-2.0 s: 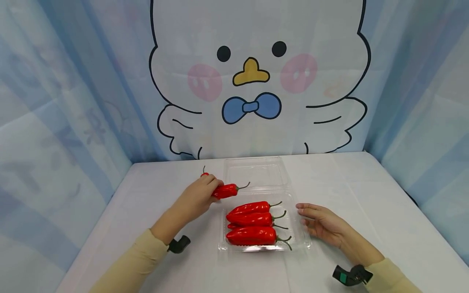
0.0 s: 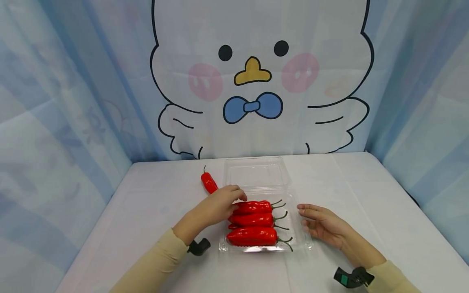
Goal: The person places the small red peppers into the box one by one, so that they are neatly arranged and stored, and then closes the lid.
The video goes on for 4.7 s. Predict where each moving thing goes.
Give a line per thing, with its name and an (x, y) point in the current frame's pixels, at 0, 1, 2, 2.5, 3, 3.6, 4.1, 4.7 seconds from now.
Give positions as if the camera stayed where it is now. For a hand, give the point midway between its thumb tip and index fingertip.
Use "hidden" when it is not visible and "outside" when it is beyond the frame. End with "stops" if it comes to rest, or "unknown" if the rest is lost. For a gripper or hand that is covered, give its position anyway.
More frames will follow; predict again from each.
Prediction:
small red pepper: (211, 185) (214, 188) (206, 187) (201, 180) (199, 181) (198, 184) (200, 185) (202, 185)
left hand: (244, 205) (216, 182) (208, 183) (203, 181) (198, 181) (197, 183) (197, 184) (201, 184)

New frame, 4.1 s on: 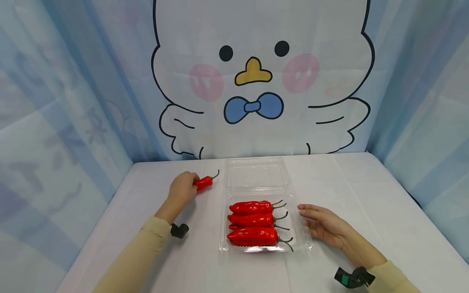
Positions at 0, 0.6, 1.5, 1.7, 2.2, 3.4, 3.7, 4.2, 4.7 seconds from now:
small red pepper: (201, 185) (203, 185) (219, 183) (225, 185) (242, 189) (253, 199) stops
left hand: (198, 184) (202, 184) (216, 182) (222, 182) (239, 185) (244, 193) (238, 192) (229, 193) (225, 187)
right hand: (298, 207) (298, 207) (299, 208) (299, 207) (298, 207) (299, 208) (299, 208) (299, 208) (299, 192)

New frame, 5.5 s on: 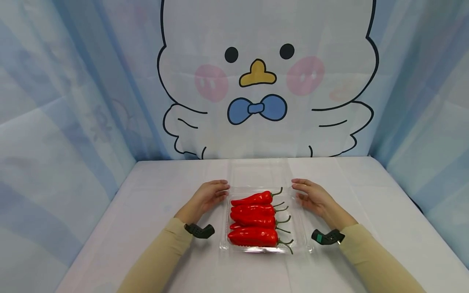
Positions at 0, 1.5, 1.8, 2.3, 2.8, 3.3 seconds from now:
small red pepper: (254, 199) (254, 199) (254, 199) (254, 199) (254, 199) (250, 187)
clear plastic clamshell box: (264, 216) (265, 218) (264, 221) (264, 223) (263, 222) (258, 205)
left hand: (229, 183) (227, 190) (227, 195) (224, 230) (225, 243) (224, 229)
right hand: (292, 182) (303, 196) (305, 199) (306, 236) (308, 251) (297, 228)

